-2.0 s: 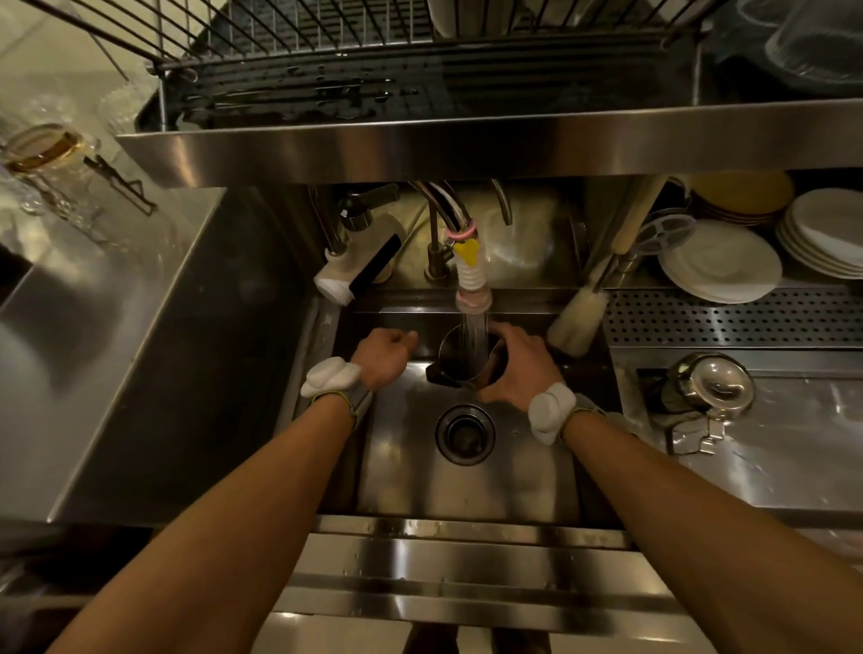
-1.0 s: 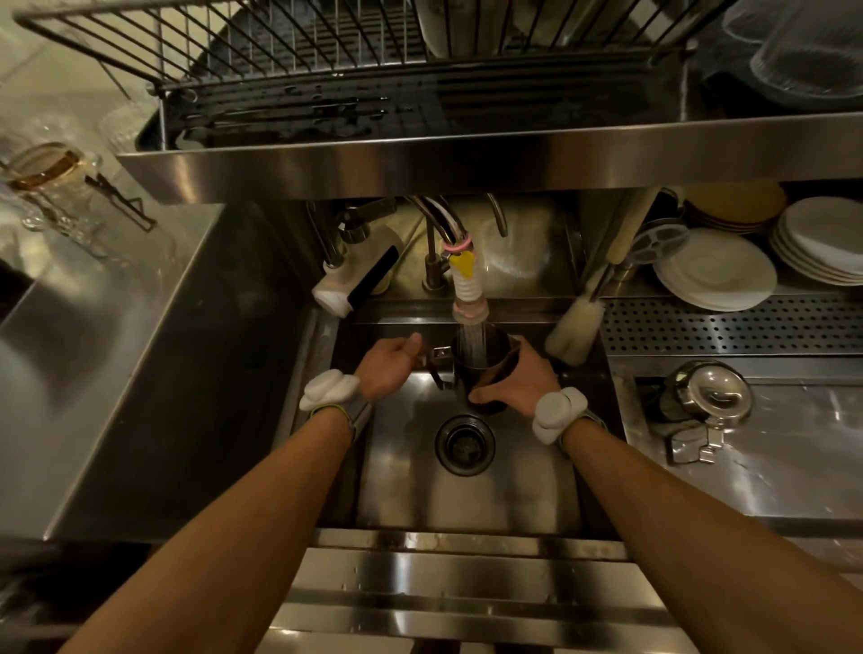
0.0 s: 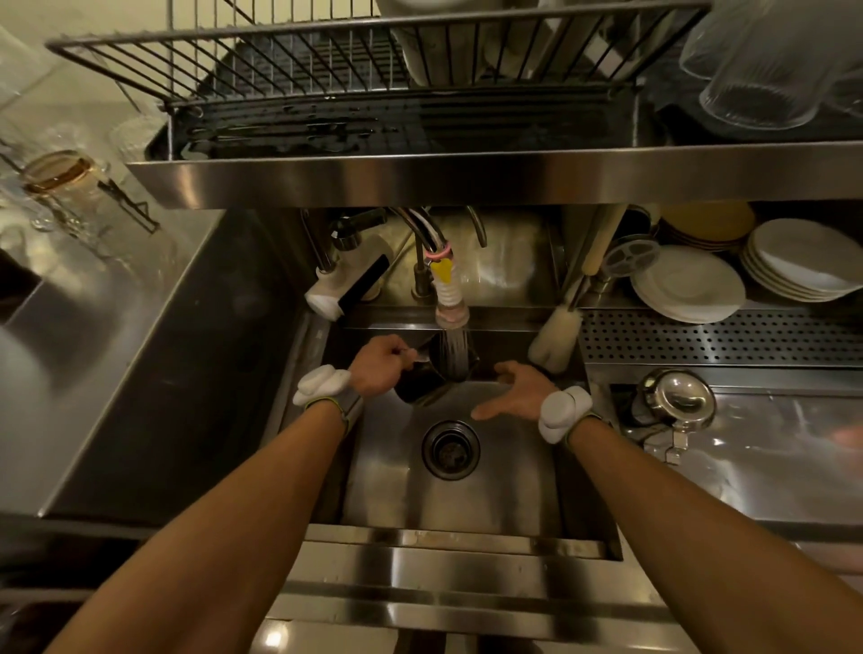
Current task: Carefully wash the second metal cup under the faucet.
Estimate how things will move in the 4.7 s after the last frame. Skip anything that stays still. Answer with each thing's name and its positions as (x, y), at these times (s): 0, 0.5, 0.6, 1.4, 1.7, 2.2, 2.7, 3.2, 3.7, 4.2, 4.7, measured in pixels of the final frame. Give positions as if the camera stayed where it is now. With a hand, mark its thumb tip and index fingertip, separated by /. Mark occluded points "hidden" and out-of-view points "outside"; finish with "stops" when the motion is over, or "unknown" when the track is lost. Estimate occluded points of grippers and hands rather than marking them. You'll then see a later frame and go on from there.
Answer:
steel cup with handle: (438, 368) (431, 370) (426, 361) (409, 336) (418, 338) (478, 378) (460, 380) (450, 374) (438, 371) (398, 322) (447, 388)
left hand: (415, 354)/(414, 362) (439, 343)/(426, 355) (435, 347)/(419, 353) (429, 349)/(427, 350) (436, 352)/(428, 355) (434, 340)/(447, 363) (392, 338)/(414, 366) (383, 335)/(409, 366) (439, 359)/(432, 370) (416, 357)/(417, 354) (428, 350)/(435, 369)
right hand: (471, 414)/(495, 365) (494, 396)/(507, 362) (495, 394)/(507, 363) (483, 383)/(494, 358) (482, 386)/(492, 363) (457, 395)/(491, 355) (431, 387)/(478, 350) (426, 402)/(468, 341) (451, 403)/(497, 351) (464, 388)/(491, 351) (450, 399)/(479, 363)

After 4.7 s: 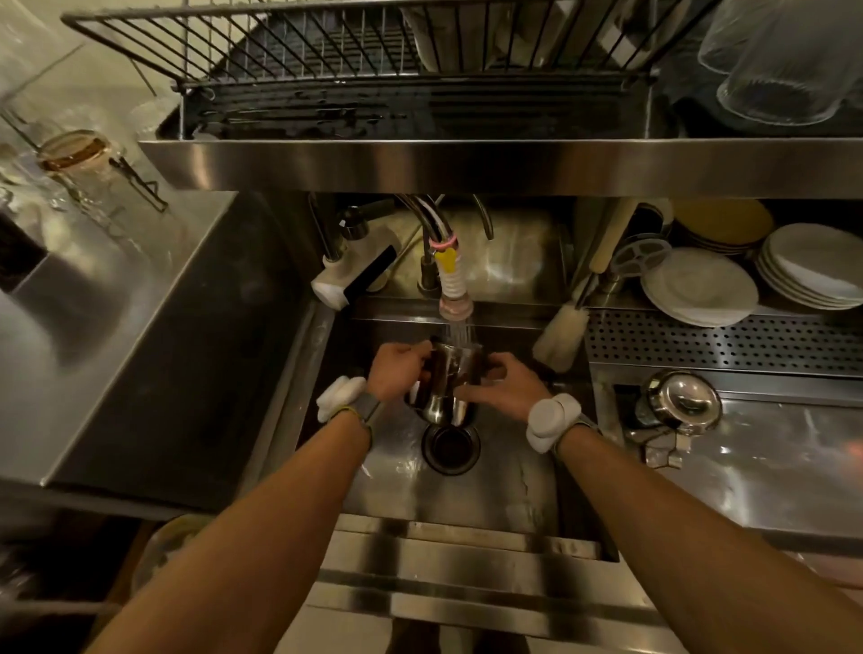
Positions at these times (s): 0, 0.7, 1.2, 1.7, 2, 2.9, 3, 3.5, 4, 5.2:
steel cup with handle: (449, 380) (467, 363) (456, 379) (453, 366) (450, 360) (456, 361) (456, 359) (452, 355) (459, 347) (457, 349)
left hand: (430, 341)/(437, 362) (393, 330)/(417, 362) (464, 351)/(469, 361) (464, 350)/(460, 349) (451, 332)/(460, 352) (459, 329)/(466, 344) (457, 324)/(463, 346) (434, 315)/(455, 350) (411, 306)/(403, 317) (403, 246)/(383, 217)
right hand: (451, 391)/(482, 357) (444, 370)/(487, 347) (460, 356)/(450, 370) (469, 348)/(464, 349) (472, 336)/(467, 335) (483, 337)/(487, 352) (482, 335)/(497, 343) (435, 395)/(461, 327) (431, 375)/(469, 325) (437, 375)/(462, 335)

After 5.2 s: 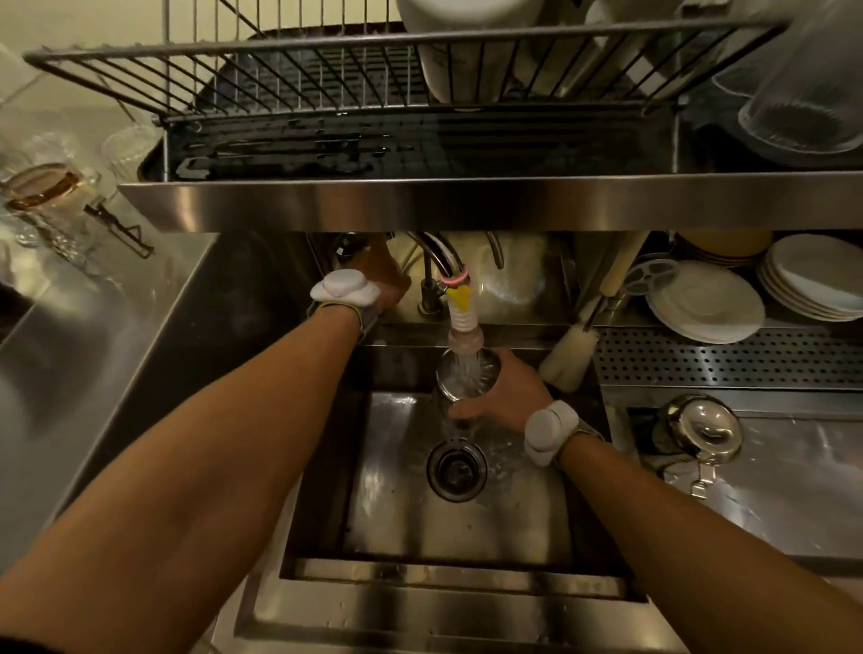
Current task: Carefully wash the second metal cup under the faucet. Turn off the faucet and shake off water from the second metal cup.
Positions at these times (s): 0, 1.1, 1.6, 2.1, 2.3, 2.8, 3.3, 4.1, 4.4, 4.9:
steel cup with handle: (467, 382) (471, 390) (469, 408) (486, 428) (561, 435) (850, 405) outside (515, 412) (494, 413) (499, 382)
steel cup with handle: (699, 430) (699, 430) (699, 430) (699, 430) (699, 430) (699, 430) (708, 429) (426, 418) (406, 411) (410, 376)
left hand: (403, 273)/(381, 243) (400, 292)/(373, 238) (415, 417)/(412, 394) (441, 426)/(435, 400) (515, 422)/(501, 415) (733, 438)/(693, 393) (767, 474)/(711, 399) (457, 464)/(420, 387) (430, 447)/(403, 379) (429, 408)/(391, 355)
right hand: (447, 411)/(471, 366) (453, 417)/(483, 348) (452, 437)/(490, 376) (473, 465)/(497, 386) (549, 457)/(556, 374) outside outside (497, 442)/(513, 365) (467, 448)/(496, 382) (482, 418)/(518, 363)

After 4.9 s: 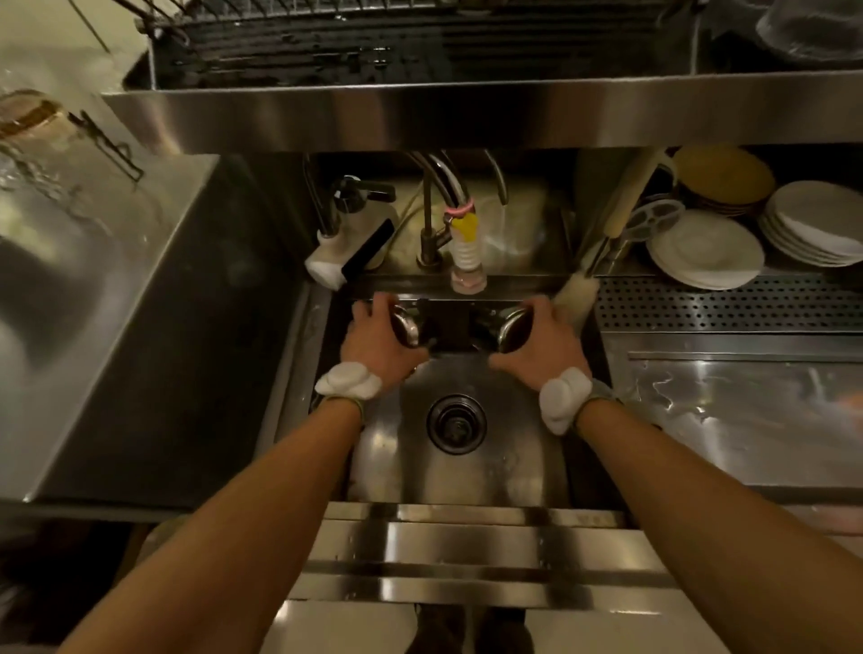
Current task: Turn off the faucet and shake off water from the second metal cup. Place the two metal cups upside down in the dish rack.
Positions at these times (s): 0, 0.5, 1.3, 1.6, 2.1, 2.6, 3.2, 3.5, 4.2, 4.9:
steel cup with handle: (502, 328) (501, 408) (493, 381) (499, 399) (499, 353) (508, 372) (531, 249) outside outside outside
steel cup with handle: (411, 325) (420, 396) (416, 374) (417, 392) (416, 356) (429, 364) (348, 252) outside outside outside
left hand: (431, 354)/(392, 303) (433, 420)/(420, 370) (431, 404)/(413, 351) (425, 420)/(417, 363) (430, 391)/(407, 337) (448, 405)/(429, 326) (398, 283)/(385, 87) outside outside outside
right hand: (485, 362)/(521, 309) (480, 426)/(495, 375) (481, 411)/(502, 359) (478, 427)/(490, 376) (482, 386)/(513, 332) (486, 404)/(510, 327) (476, 268)/(477, 88) unknown

